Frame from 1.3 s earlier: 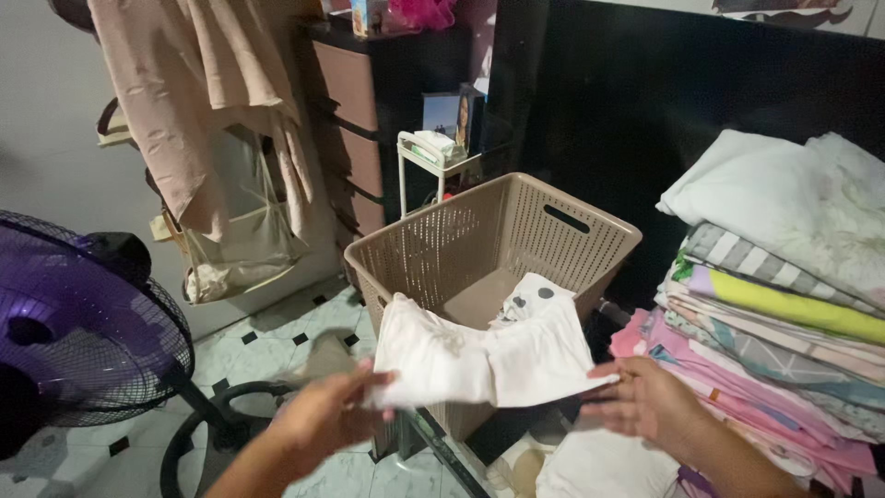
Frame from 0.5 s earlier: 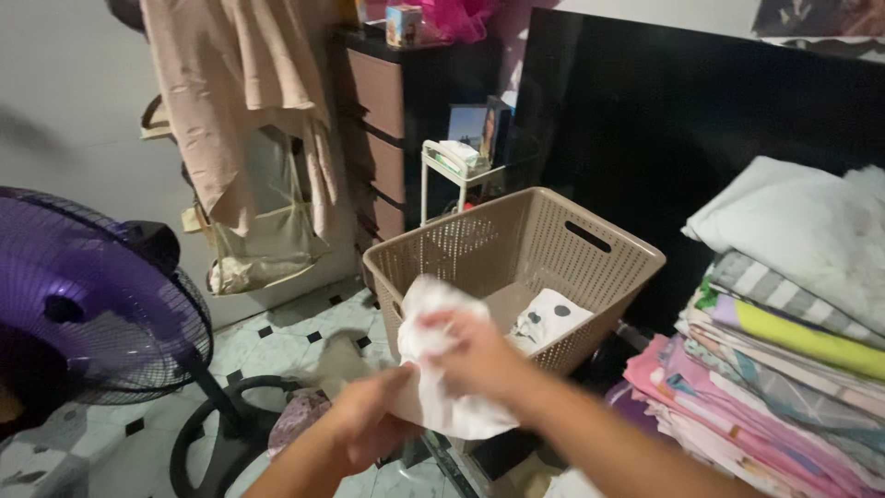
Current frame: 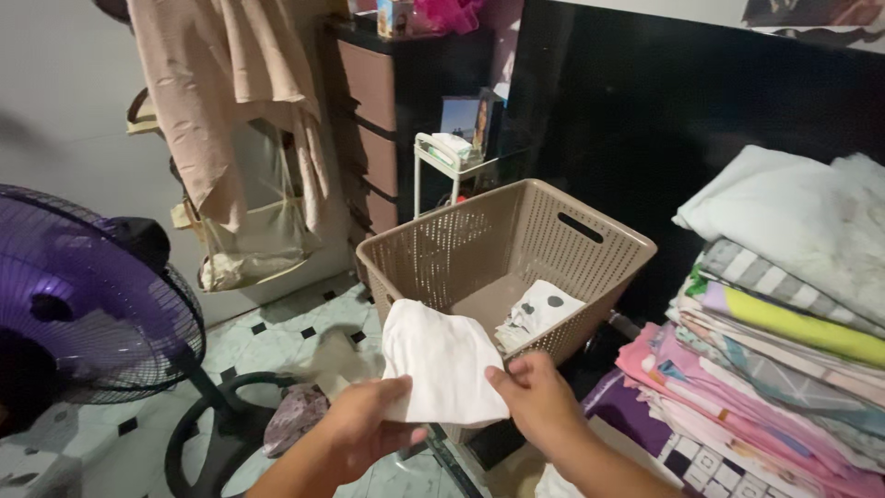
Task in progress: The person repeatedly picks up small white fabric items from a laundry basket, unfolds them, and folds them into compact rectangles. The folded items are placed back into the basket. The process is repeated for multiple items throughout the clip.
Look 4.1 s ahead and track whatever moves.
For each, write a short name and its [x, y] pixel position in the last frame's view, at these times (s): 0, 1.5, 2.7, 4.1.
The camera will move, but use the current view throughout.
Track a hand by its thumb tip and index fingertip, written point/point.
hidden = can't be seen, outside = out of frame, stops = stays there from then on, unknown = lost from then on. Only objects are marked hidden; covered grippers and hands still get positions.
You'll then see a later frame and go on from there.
small white cloth: [440, 367] [439, 399] [424, 392] [554, 297]
left hand: [406, 380]/[416, 389] [390, 322]/[406, 336] [372, 346]/[384, 360] [532, 272]/[527, 278]
right hand: [487, 375]/[505, 372] [490, 384]/[466, 391] [472, 354]/[467, 351] [608, 442]/[597, 447]

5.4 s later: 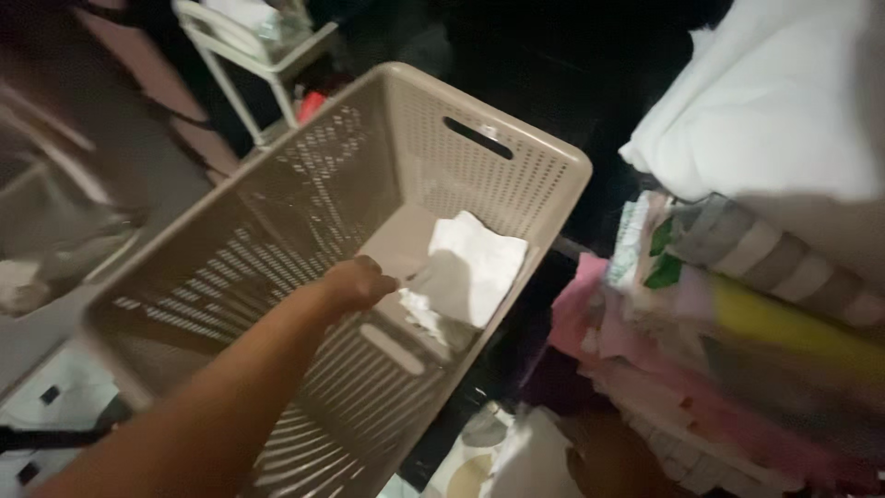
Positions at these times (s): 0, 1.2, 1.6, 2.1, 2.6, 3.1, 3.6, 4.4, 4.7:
white fabric piece: [532, 459] outside outside outside outside [326, 446] [307, 435] [336, 427] [324, 495]
left hand: [391, 285]/[379, 286] outside outside outside outside [231, 438]/[259, 442] [171, 430]/[218, 416] [169, 443]/[209, 444] [171, 462]/[155, 457]
right hand: [559, 450]/[557, 428] [715, 317]/[691, 280] [604, 227]/[557, 237] [539, 271]/[557, 257] [538, 284]/[525, 284] [453, 376]/[453, 369] [482, 323]/[477, 326] [491, 376]/[495, 371] [481, 341]/[465, 339]

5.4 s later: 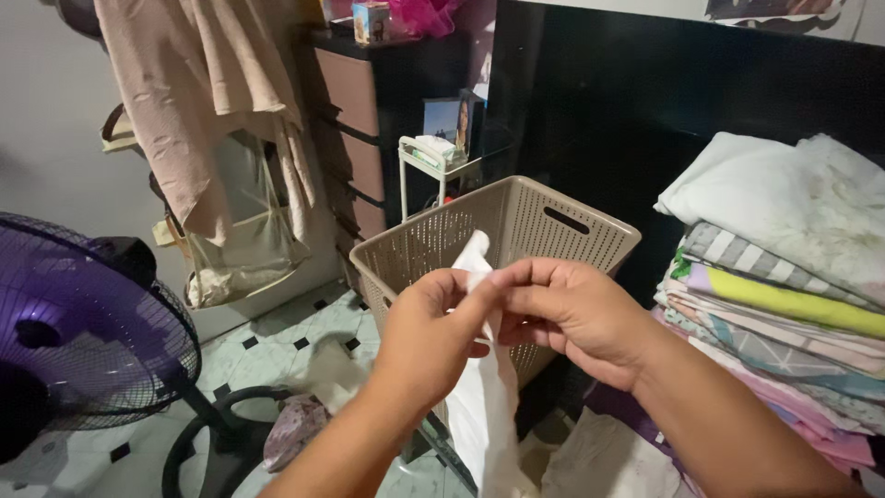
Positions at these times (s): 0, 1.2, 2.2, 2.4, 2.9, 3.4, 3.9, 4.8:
white fabric piece: [484, 387] [487, 310] [450, 332] [459, 302] [485, 324] [473, 319] [478, 356] [469, 352]
left hand: [494, 283]/[491, 298] [320, 201]/[348, 210] [326, 223]/[329, 234] [311, 214]/[322, 227] [333, 226]/[331, 240] [310, 220]/[318, 240] [437, 195]/[440, 222] [477, 207]/[456, 238]
right hand: [507, 289]/[493, 290] [696, 234]/[689, 230] [653, 238]/[645, 231] [683, 223]/[679, 216] [673, 272]/[670, 270] [656, 250]/[654, 244] [572, 213]/[577, 199] [505, 220]/[520, 203]

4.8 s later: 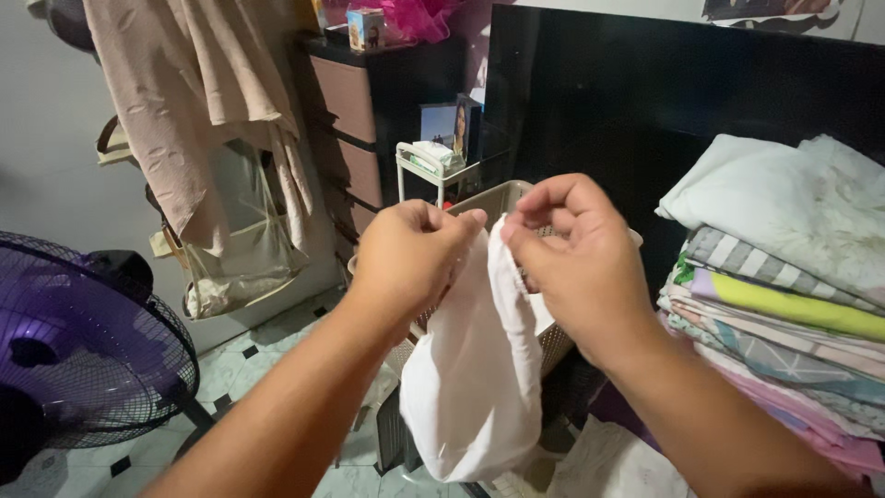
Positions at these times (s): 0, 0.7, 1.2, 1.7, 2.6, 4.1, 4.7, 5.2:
white fabric piece: [473, 362] [460, 268] [498, 238] [530, 441] [611, 394] [613, 397] [595, 402] [562, 415]
left hand: [479, 213]/[457, 244] [449, 93]/[464, 115] [396, 117]/[398, 117] [426, 359]/[437, 364] [496, 398]/[483, 390] [514, 369]/[526, 364] [488, 367]/[494, 389] [531, 370]/[542, 388]
right hand: [507, 225]/[522, 207] [530, 259]/[517, 223] [590, 124]/[597, 95] [592, 377]/[593, 371] [638, 261]/[646, 277] [699, 309]/[667, 326] [663, 336]/[654, 323] [572, 392]/[542, 365]

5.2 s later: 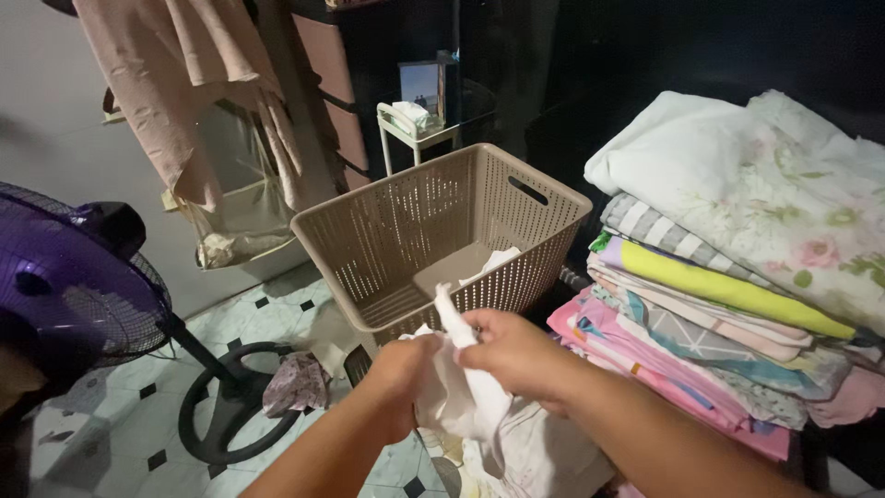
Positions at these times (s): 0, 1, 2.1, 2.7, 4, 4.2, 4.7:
white fabric piece: [459, 380] [472, 360] [436, 326] [437, 340] [457, 381] [458, 330] [430, 390]
left hand: [438, 336]/[454, 354] [425, 338]/[435, 353] [371, 265]/[388, 268] [378, 276]/[399, 277] [407, 350]/[427, 362] [373, 313]/[417, 325] [422, 379]/[415, 379]
right hand: [459, 358]/[446, 332] [502, 306]/[489, 314] [502, 284]/[482, 291] [502, 274]/[474, 282] [485, 357]/[478, 369] [494, 323]/[482, 333] [467, 378]/[469, 327]

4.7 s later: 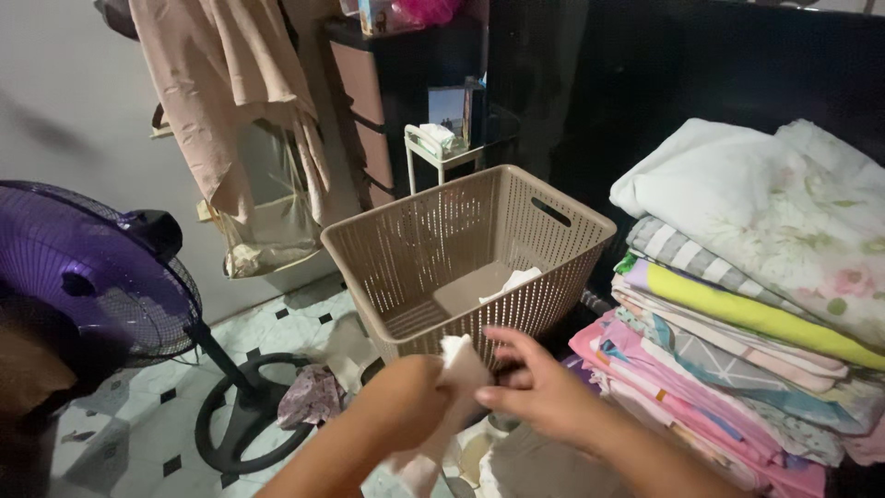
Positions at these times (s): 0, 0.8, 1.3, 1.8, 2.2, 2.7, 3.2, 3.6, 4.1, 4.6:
white fabric piece: [449, 401] [485, 439] [442, 405] [442, 437] [452, 426] [457, 422] [467, 421] [470, 358] [456, 374] [451, 357]
left hand: [442, 389]/[435, 389] [448, 354]/[477, 379] [427, 337]/[431, 356] [456, 359]/[445, 384] [437, 404]/[428, 385] [427, 365]/[432, 357] [416, 393]/[426, 387] [373, 363]/[394, 370] [374, 369]/[405, 379] [361, 346]/[393, 365]
right hand: [487, 390]/[490, 340] [464, 372]/[459, 366] [464, 371]/[458, 361] [458, 376]/[449, 355] [455, 374]/[462, 369] [469, 373]/[460, 331] [466, 365]/[468, 372] [503, 294]/[499, 310] [490, 305]/[479, 318] [488, 286]/[479, 300]

